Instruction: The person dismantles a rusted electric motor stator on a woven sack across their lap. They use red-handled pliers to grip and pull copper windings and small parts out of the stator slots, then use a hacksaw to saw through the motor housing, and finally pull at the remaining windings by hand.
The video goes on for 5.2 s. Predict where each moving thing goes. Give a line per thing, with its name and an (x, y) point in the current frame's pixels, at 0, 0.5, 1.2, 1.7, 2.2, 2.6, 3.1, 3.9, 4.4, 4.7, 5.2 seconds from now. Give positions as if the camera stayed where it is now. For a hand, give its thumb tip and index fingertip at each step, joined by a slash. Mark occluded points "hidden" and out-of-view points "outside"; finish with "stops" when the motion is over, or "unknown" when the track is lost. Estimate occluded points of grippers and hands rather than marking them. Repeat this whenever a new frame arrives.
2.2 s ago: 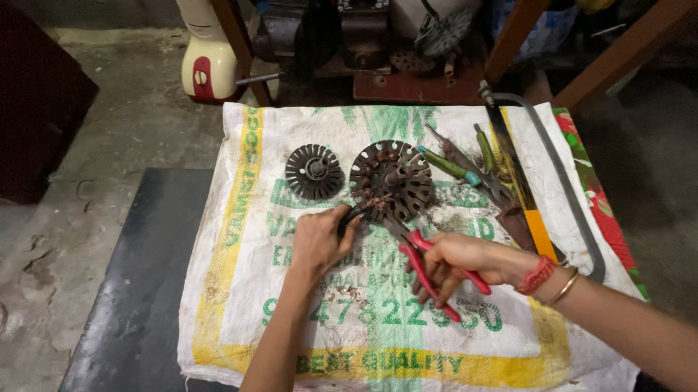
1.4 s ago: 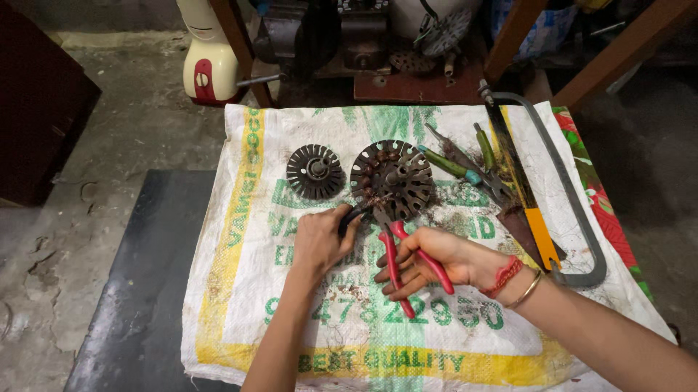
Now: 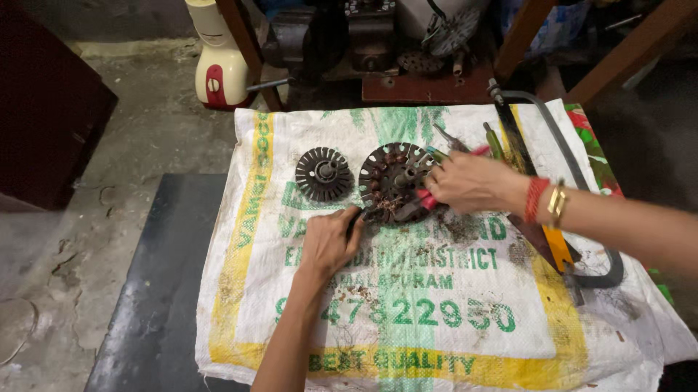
red-handled pliers: (428, 198) (439, 232) (416, 237) (403, 237) (415, 233) (427, 210) (431, 208) (412, 229) (414, 245) (408, 237) (405, 236)
right hand: (439, 186)/(445, 172) (456, 256)/(451, 265) (424, 257)/(413, 270) (408, 243)/(395, 254) (419, 240)/(417, 252) (452, 209)/(450, 199) (461, 209)/(451, 201) (427, 255)/(412, 248) (434, 272)/(403, 256) (422, 266)/(395, 253) (414, 260)/(403, 260)

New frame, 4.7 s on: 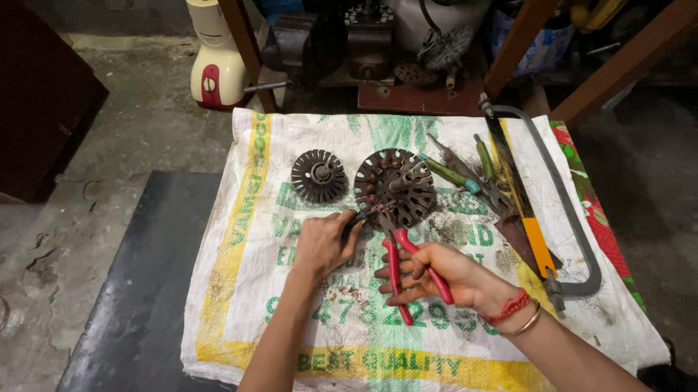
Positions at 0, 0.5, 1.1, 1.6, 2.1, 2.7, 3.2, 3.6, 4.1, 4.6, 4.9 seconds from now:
red-handled pliers: (397, 243) (395, 241) (417, 214) (418, 197) (427, 213) (405, 249) (394, 242) (394, 242) (413, 234) (416, 201) (424, 207)
right hand: (411, 272)/(384, 258) (403, 265)/(392, 265) (444, 213)/(447, 213) (435, 187)/(425, 172) (465, 214)/(446, 202) (414, 281)/(390, 264) (400, 268)/(377, 252) (398, 266)/(383, 255) (423, 243)/(428, 246) (428, 189)/(418, 179) (452, 207)/(433, 194)

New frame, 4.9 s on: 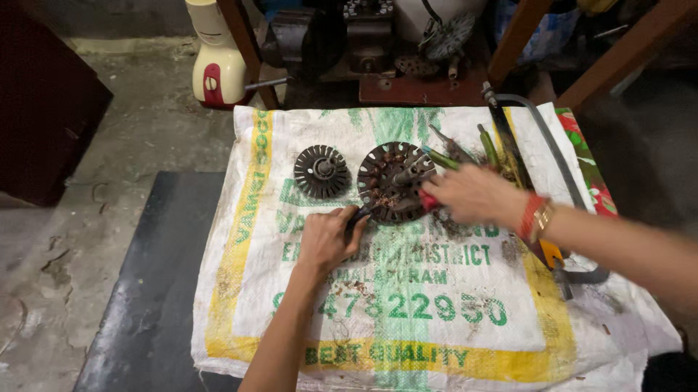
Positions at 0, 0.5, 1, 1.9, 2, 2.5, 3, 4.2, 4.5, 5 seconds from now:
red-handled pliers: (429, 199) (427, 228) (447, 230) (401, 236) (399, 241) (398, 236) (408, 233) (416, 233) (413, 243) (402, 233)
right hand: (457, 199)/(438, 186) (445, 251)/(443, 260) (454, 263)/(430, 259) (411, 257)/(415, 261) (412, 262)/(402, 264) (409, 259)/(396, 260) (414, 252)/(404, 256) (435, 259)/(426, 258) (424, 272)/(410, 267) (413, 258)/(391, 260)

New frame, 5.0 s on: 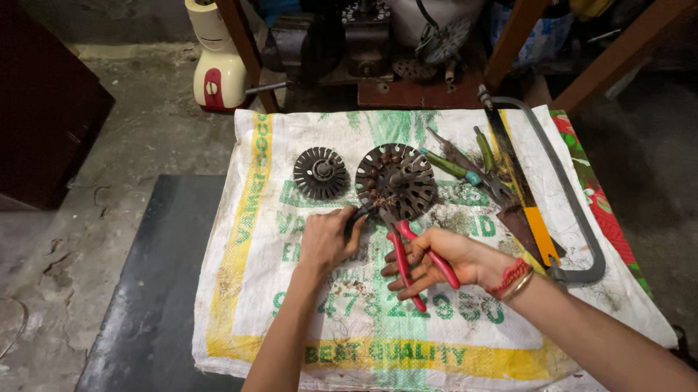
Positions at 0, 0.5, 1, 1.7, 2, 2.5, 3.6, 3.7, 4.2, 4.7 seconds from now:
red-handled pliers: (401, 235) (406, 233) (423, 221) (443, 210) (444, 211) (439, 237) (401, 234) (404, 233) (421, 213) (423, 192)
right hand: (412, 259)/(391, 261) (411, 248)/(399, 259) (442, 229)/(452, 233) (461, 212)/(458, 201) (470, 218)/(460, 203) (461, 268)/(453, 266) (413, 254)/(401, 259) (412, 250)/(406, 254) (451, 220)/(448, 218) (439, 181)/(433, 169)

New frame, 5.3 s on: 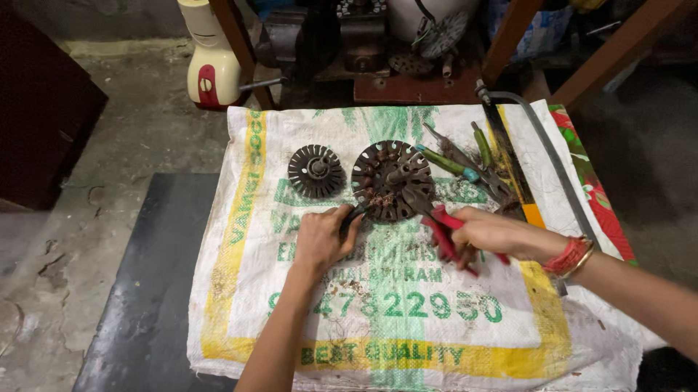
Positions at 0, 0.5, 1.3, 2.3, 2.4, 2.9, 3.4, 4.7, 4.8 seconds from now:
red-handled pliers: (438, 221) (409, 233) (409, 225) (419, 187) (419, 186) (430, 229) (406, 224) (419, 214) (421, 214)
left hand: (359, 215)/(352, 216) (359, 216)/(351, 217) (360, 218)/(352, 218) (361, 217)/(352, 218) (361, 217)/(352, 218) (359, 215)/(352, 216) (358, 217)/(351, 215) (350, 223)/(353, 200) (353, 224)/(354, 201)
right hand: (456, 246)/(446, 250) (423, 256)/(410, 267) (416, 241)/(414, 248) (428, 184)/(439, 170) (430, 183)/(439, 170) (458, 244)/(458, 250) (426, 249)/(415, 259) (429, 231)/(437, 245) (431, 229)/(445, 239)

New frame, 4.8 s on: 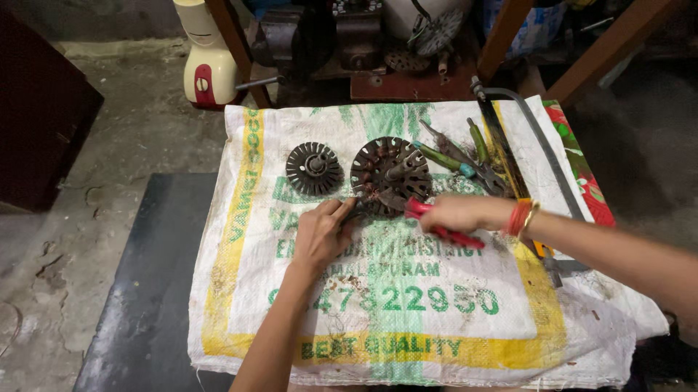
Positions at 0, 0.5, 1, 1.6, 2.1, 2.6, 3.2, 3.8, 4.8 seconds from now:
red-handled pliers: (419, 210) (423, 187) (433, 213) (414, 215) (409, 218) (413, 212) (420, 203) (416, 202) (423, 189)
right hand: (428, 225)/(442, 235) (438, 181)/(448, 167) (448, 236)/(449, 238) (425, 234)/(424, 250) (432, 236)/(424, 255) (429, 224)/(423, 248) (432, 208)/(434, 236) (423, 194)/(414, 217) (447, 180)/(429, 169)

